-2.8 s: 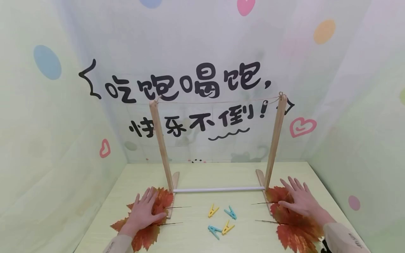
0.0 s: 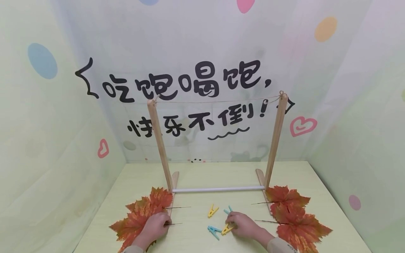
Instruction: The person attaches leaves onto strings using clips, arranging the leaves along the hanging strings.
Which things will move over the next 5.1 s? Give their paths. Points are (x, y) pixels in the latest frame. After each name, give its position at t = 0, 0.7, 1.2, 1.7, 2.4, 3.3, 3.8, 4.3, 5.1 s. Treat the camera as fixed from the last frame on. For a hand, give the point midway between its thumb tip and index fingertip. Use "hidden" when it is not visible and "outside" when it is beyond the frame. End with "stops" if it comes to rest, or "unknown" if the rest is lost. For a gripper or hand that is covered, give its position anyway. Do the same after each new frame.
red-orange maple leaf: (132, 227) (124, 231) (125, 226) (133, 210) (154, 213) (170, 192) (173, 157) (176, 150) (179, 151)
yellow clothespin: (228, 228) (227, 226) (229, 218) (232, 203) (234, 184) (233, 162) (231, 152) (231, 145) (206, 120)
left hand: (164, 225) (163, 220) (162, 208) (164, 193) (169, 180) (176, 157) (174, 130) (170, 119) (170, 114)
right hand: (222, 226) (222, 224) (224, 216) (228, 201) (230, 183) (229, 161) (228, 153) (225, 142) (203, 119)

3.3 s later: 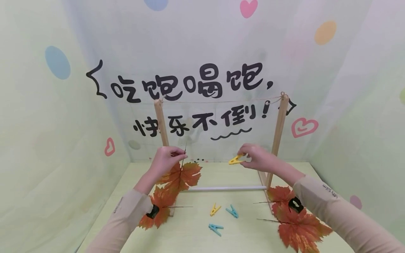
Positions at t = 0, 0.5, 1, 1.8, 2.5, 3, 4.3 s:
red-orange maple leaf: (180, 177) (180, 150) (183, 144) (186, 145) (186, 144) (186, 143) (186, 139)
yellow clothespin: (235, 160) (233, 151) (233, 143) (210, 119) (197, 104) (193, 101) (186, 103)
left hand: (180, 154) (179, 128) (176, 118) (176, 113) stops
right hand: (232, 159) (230, 151) (228, 141) (207, 118) (194, 105) (189, 100) (182, 103)

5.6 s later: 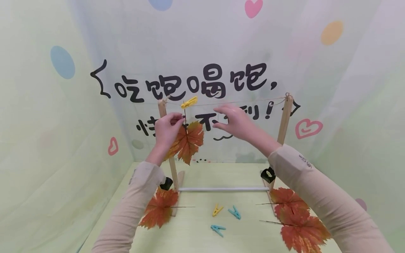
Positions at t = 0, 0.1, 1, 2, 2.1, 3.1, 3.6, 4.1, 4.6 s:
red-orange maple leaf: (161, 207) (161, 207) (161, 207) (161, 207) (161, 207) (161, 207) (161, 207) (160, 195) (158, 196)
left hand: (177, 117) (176, 118) (174, 148) (177, 193) (176, 196) (179, 207) stops
right hand: (207, 118) (209, 121) (225, 152) (226, 184) (225, 187) (215, 205) (213, 207) (212, 209) (212, 211)

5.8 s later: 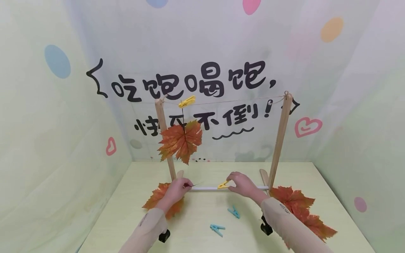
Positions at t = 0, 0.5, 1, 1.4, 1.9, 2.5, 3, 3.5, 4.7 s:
red-orange maple leaf: (160, 200) (183, 200) (190, 192) (198, 179) (202, 161) (208, 149) (211, 144) stops
yellow clothespin: (223, 186) (226, 171) (228, 156) (233, 148) (237, 137) (237, 127) (234, 120) (225, 109) (220, 101)
left hand: (186, 186) (191, 178) (199, 168) (204, 156) (205, 135) (204, 120) (204, 114) stops
right hand: (220, 183) (223, 169) (226, 156) (231, 147) (235, 136) (236, 126) (232, 119) (222, 108) (218, 100)

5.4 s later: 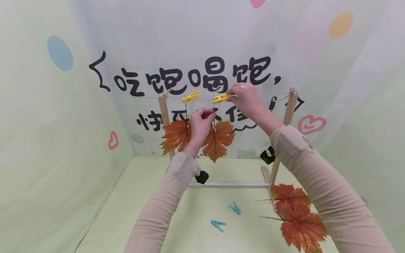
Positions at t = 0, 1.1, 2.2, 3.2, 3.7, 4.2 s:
left hand: (208, 112) (208, 112) (219, 132) (248, 173) (257, 193) (259, 208)
right hand: (219, 97) (218, 97) (250, 127) (274, 172) (278, 183) (276, 188)

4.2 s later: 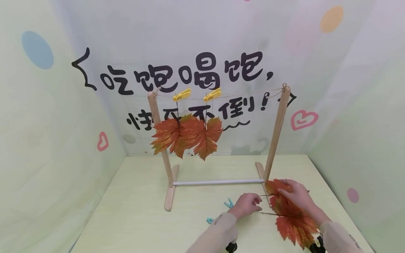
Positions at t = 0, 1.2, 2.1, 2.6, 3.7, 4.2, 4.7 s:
red-orange maple leaf: (296, 224) (295, 226) (283, 212) (273, 209) (239, 192) (222, 181) (213, 182)
left hand: (253, 204) (250, 212) (248, 185) (243, 180) (230, 161) (218, 152) (208, 154)
right hand: (270, 184) (272, 190) (273, 177) (270, 176) (255, 176) (238, 186) (218, 204)

